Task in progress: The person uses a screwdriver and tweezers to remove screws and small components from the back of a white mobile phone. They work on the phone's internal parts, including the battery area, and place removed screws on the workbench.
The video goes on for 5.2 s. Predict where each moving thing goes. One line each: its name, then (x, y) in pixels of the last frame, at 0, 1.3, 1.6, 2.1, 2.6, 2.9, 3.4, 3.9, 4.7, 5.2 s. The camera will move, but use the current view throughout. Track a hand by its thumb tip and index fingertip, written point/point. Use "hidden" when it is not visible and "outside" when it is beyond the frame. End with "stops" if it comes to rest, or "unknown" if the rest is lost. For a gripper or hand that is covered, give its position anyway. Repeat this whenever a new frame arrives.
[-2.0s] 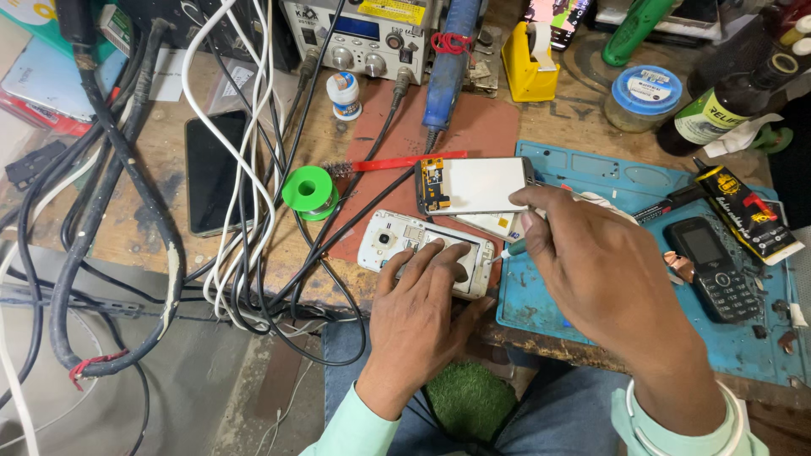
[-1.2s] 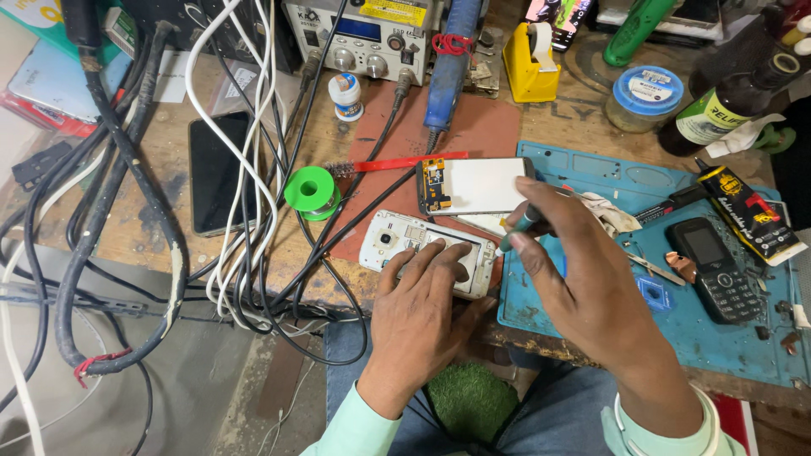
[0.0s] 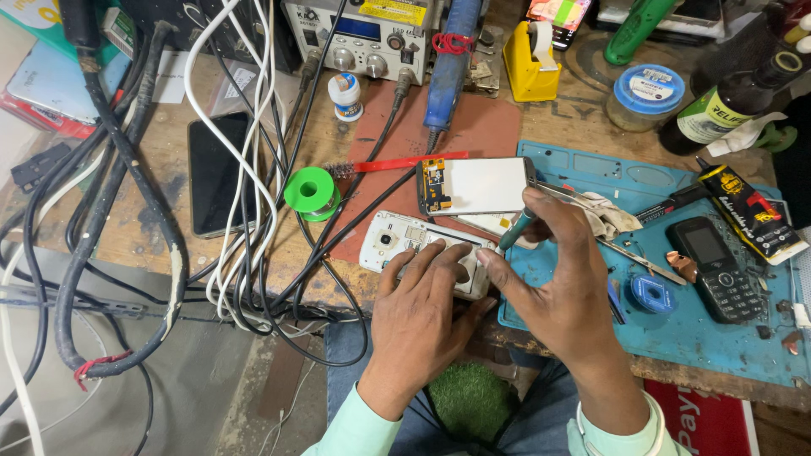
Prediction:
green precision screwdriver: (517, 229) (555, 213) (493, 245) (477, 252) (563, 207) (569, 206) (547, 359) (544, 407) (536, 255) (529, 260)
left hand: (488, 304)/(460, 251) (490, 303)/(462, 257) (486, 304)/(461, 262) (478, 304)/(462, 270) (490, 302)/(464, 256) (490, 303)/(461, 264) (490, 302)/(462, 257) (490, 302)/(461, 261) (490, 303)/(463, 256) (490, 303)/(462, 250)
right hand: (488, 257)/(535, 196) (525, 247)/(595, 169) (493, 279)/(519, 179) (482, 295)/(480, 175) (542, 224)/(591, 137) (547, 222)/(579, 140) (549, 372)/(536, 383) (540, 415)/(534, 399) (522, 270)/(569, 231) (513, 274)/(554, 236)

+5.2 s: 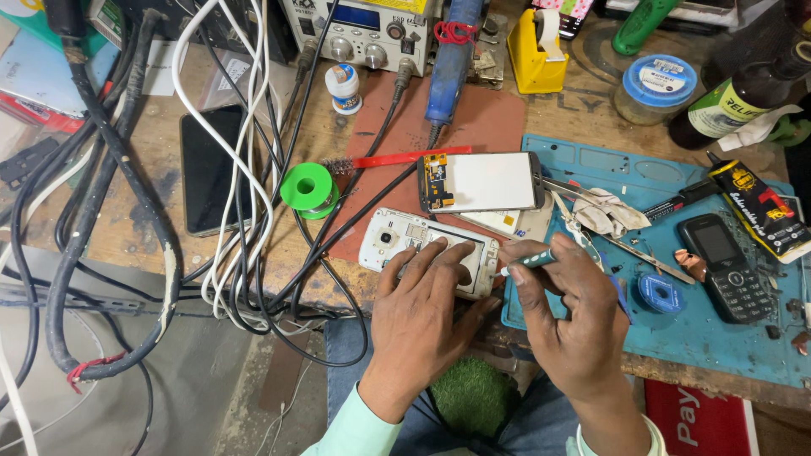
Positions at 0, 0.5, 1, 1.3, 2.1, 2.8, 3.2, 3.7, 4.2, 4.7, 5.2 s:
green precision screwdriver: (533, 260) (520, 257) (522, 261) (506, 266) (514, 249) (523, 243) (526, 243) (556, 235) (484, 252) (477, 246) (536, 219)
left hand: (493, 302)/(464, 248) (492, 304)/(467, 248) (490, 303)/(465, 248) (485, 305)/(463, 252) (487, 302)/(463, 250) (488, 303)/(465, 247) (491, 301)/(464, 253) (490, 300)/(463, 251) (480, 302)/(460, 266) (482, 303)/(459, 267) (490, 301)/(465, 259)
right hand: (517, 273)/(561, 235) (500, 275)/(534, 236) (501, 277)/(539, 242) (490, 283)/(526, 241) (502, 264)/(539, 218) (507, 263)/(548, 213) (507, 266)/(551, 206) (537, 262)/(592, 188) (491, 297)/(496, 178) (487, 294)/(484, 172) (507, 257)/(532, 161)

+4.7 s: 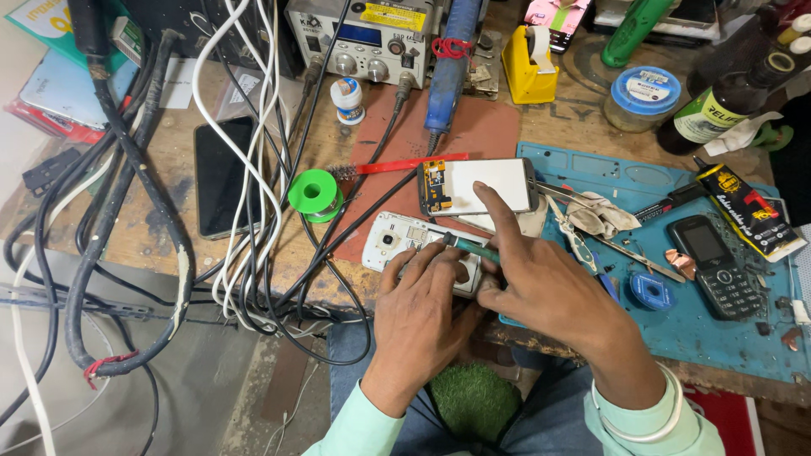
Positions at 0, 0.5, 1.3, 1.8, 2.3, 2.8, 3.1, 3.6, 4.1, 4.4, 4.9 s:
green precision screwdriver: (475, 248) (531, 221) (468, 258) (566, 197) (570, 219) (535, 272) (528, 271) (512, 272) (501, 264) (497, 268) (486, 268)
left hand: (481, 303)/(459, 268) (489, 301)/(464, 260) (473, 305)/(454, 273) (489, 301)/(464, 249) (493, 301)/(466, 251) (493, 298)/(465, 245) (491, 299)/(463, 245) (484, 299)/(463, 246) (480, 311)/(448, 245) (376, 275)/(323, 203) (449, 300)/(445, 272)
right hand: (486, 294)/(482, 177) (505, 258)/(527, 166) (484, 293)/(463, 191) (553, 223)/(581, 144) (552, 228)/(563, 201) (517, 287)/(571, 245) (510, 285)/(553, 248) (491, 288)/(532, 253) (486, 284)/(512, 239) (481, 284)/(512, 243) (471, 285)/(498, 239)

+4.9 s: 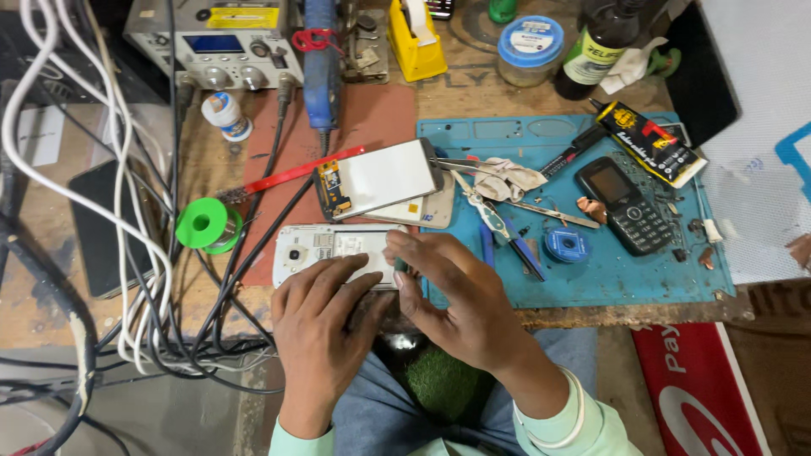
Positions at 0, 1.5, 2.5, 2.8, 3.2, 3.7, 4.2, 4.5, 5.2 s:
green precision screwdriver: (400, 262) (401, 250) (399, 246) (415, 234) (434, 231) (392, 254) (337, 259) (339, 252) (340, 274)
left hand: (385, 298)/(374, 272) (365, 291)/(357, 274) (357, 303)/(349, 263) (361, 309)/(362, 271) (369, 307)/(367, 270) (370, 307)/(368, 268) (367, 312)/(356, 268) (366, 309)/(358, 266) (374, 306)/(355, 274)
right hand: (396, 280)/(398, 233) (384, 272)/(409, 220) (379, 274)/(418, 228) (399, 265)/(433, 210) (424, 257)/(475, 195) (398, 275)/(397, 214) (386, 265)/(333, 214) (383, 257)/(331, 195) (386, 271)/(331, 220)

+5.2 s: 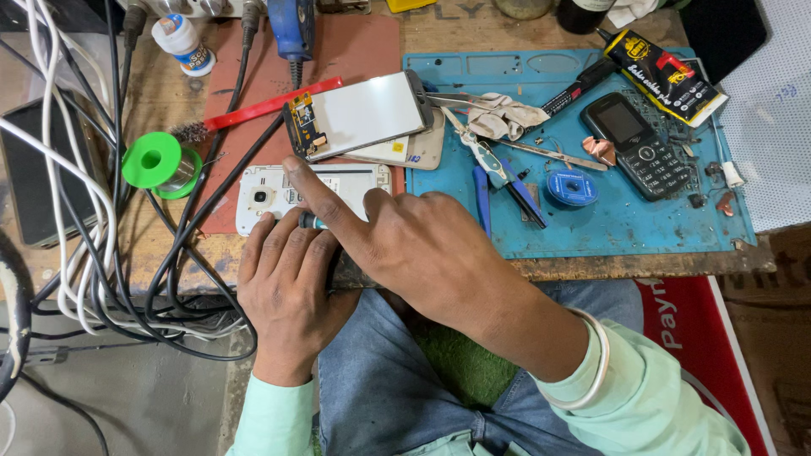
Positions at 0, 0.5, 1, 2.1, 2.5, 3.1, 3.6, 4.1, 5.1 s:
green precision screwdriver: (314, 222) (316, 200) (360, 159) (536, 59) (638, 127) (498, 259) (469, 252) (455, 254) (479, 257)
curved metal tweezers: (460, 101) (460, 101) (460, 101) (517, 87) (609, 73) (488, 243) (468, 229) (459, 229) (472, 237)
left hand: (357, 266)/(334, 229) (354, 266)/(341, 220) (356, 271)/(351, 221) stops
right hand: (368, 222)/(300, 154) (367, 219)/(315, 121) (402, 190)/(352, 78) (549, 80)/(567, 63) (619, 97)/(577, 99) (441, 250)/(450, 224) (427, 235)/(444, 216) (421, 240)/(435, 226) (433, 237)/(448, 225)

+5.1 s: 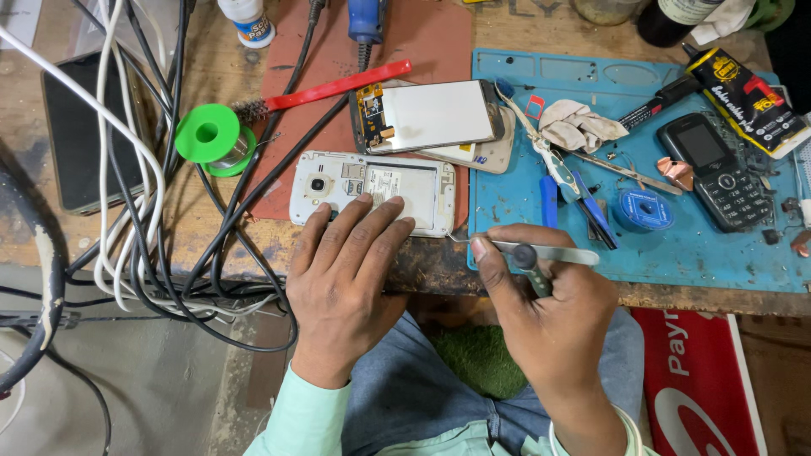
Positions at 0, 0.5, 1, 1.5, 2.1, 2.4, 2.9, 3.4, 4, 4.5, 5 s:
green precision screwdriver: (533, 271) (509, 257) (519, 280) (485, 327) (512, 247) (505, 292) (569, 269) (608, 183) (530, 186) (512, 192) (479, 189)
curved metal tweezers: (527, 250) (514, 234) (519, 259) (490, 297) (514, 231) (509, 273) (581, 248) (511, 150) (511, 150) (511, 150) hidden
right hand: (486, 245)/(502, 234) (468, 247)/(485, 230) (474, 249)/(491, 240) (456, 269)/(477, 268) (468, 235)/(485, 230) (471, 257)/(484, 244) (529, 227)/(549, 217) (564, 174)/(600, 151) (508, 205)/(600, 136) (491, 210)/(562, 153) (471, 206)/(507, 144)

